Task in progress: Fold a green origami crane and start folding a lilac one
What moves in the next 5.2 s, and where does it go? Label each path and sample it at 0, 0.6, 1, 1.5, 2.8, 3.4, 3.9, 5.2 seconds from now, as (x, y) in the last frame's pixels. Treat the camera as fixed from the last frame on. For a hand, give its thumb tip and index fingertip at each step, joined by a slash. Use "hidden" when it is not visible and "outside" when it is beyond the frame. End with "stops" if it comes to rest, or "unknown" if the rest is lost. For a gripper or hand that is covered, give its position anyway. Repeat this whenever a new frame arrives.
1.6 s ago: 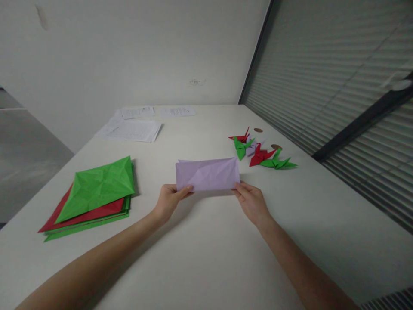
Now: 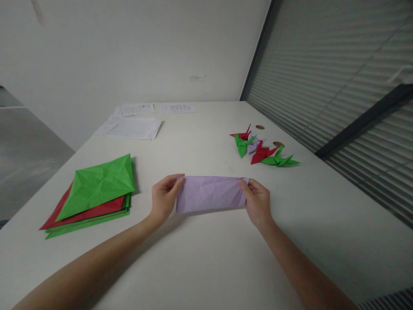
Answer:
left hand: (185, 179)/(184, 176) (190, 182)/(187, 181) (185, 178)/(184, 179) (185, 179)/(185, 180) (178, 175)/(181, 168) (187, 179)/(186, 179) stops
right hand: (239, 180)/(237, 185) (241, 179)/(239, 180) (241, 179)/(239, 177) (242, 178)/(242, 177) (246, 177)/(247, 175) (245, 178)/(246, 175) (245, 177)/(245, 175) (239, 180)/(239, 178)

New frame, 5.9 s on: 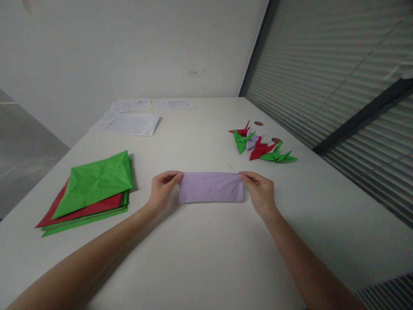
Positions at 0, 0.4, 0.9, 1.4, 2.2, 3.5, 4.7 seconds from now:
lilac origami paper: (211, 187) (211, 187) (212, 186) (211, 190) (212, 197) stops
left hand: (183, 175)/(182, 175) (183, 175)/(182, 175) (183, 176)/(182, 175) (186, 179)/(184, 179) (184, 186)/(184, 188) (199, 202)/(205, 195) (209, 210)/(210, 192)
right hand: (240, 175)/(239, 173) (240, 175)/(240, 173) (240, 174)/(240, 173) (238, 177)/(237, 177) (232, 184)/(232, 185) (231, 184)/(231, 187) (230, 189)/(225, 184)

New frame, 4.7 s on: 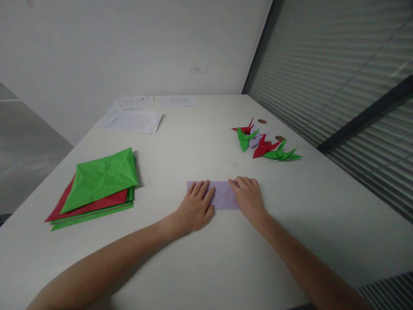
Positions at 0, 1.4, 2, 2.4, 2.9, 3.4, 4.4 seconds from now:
left hand: (213, 206)/(215, 189) (213, 210)/(221, 191) (215, 207)/(221, 192) (210, 204)/(217, 190) (194, 207)/(207, 197) (196, 202)/(203, 199) (215, 249)/(218, 207)
right hand: (234, 187)/(229, 182) (202, 203)/(208, 182) (220, 207)/(225, 185) (224, 206)/(227, 186) (233, 207)/(233, 187) (233, 207)/(231, 190) (219, 225)/(217, 202)

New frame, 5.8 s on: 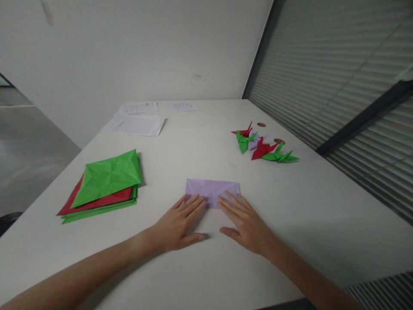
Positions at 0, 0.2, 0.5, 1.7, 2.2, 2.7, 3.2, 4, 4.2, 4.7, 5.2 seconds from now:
lilac origami paper: (213, 193) (212, 193) (212, 193) (208, 193) (208, 189) (214, 189) (219, 191) (223, 187) (222, 187) (219, 191) (219, 202)
left hand: (202, 239)/(208, 204) (202, 239)/(207, 204) (185, 234)/(192, 202) (211, 208)/(209, 207) (212, 200)/(209, 197) (210, 176)/(204, 181) (214, 184)/(209, 184) (214, 186)/(207, 194) (215, 187)/(206, 195) (211, 185)/(209, 179) (217, 219)/(223, 212)
right hand: (221, 230)/(216, 204) (217, 232)/(212, 206) (240, 230)/(233, 207) (217, 199)/(214, 194) (222, 198)/(218, 200) (234, 189)/(220, 187) (226, 186)/(227, 193) (230, 183)/(231, 189) (230, 182)/(231, 189) (226, 188)/(230, 195) (224, 194)/(228, 202)

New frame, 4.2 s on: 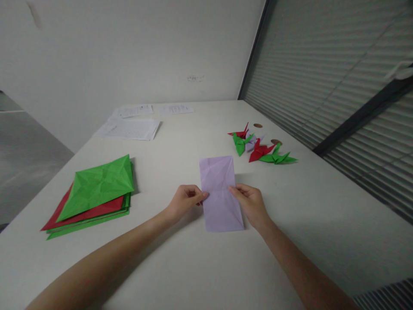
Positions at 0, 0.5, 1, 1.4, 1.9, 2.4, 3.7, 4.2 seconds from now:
lilac origami paper: (220, 193) (217, 197) (217, 208) (209, 197) (207, 192) (206, 193) (205, 197) (205, 198)
left hand: (212, 193)/(203, 201) (208, 191)/(206, 184) (215, 228)/(221, 218) (210, 215)/(215, 200) (208, 214)/(212, 197) (207, 215)/(213, 197) (207, 213)/(214, 202) (207, 213)/(212, 202)
right hand: (228, 188)/(229, 194) (223, 194)/(228, 200) (222, 199)/(226, 208) (221, 227)/(212, 206) (217, 210)/(216, 212) (221, 212)/(212, 211) (217, 191)/(217, 195) (217, 189)/(218, 191)

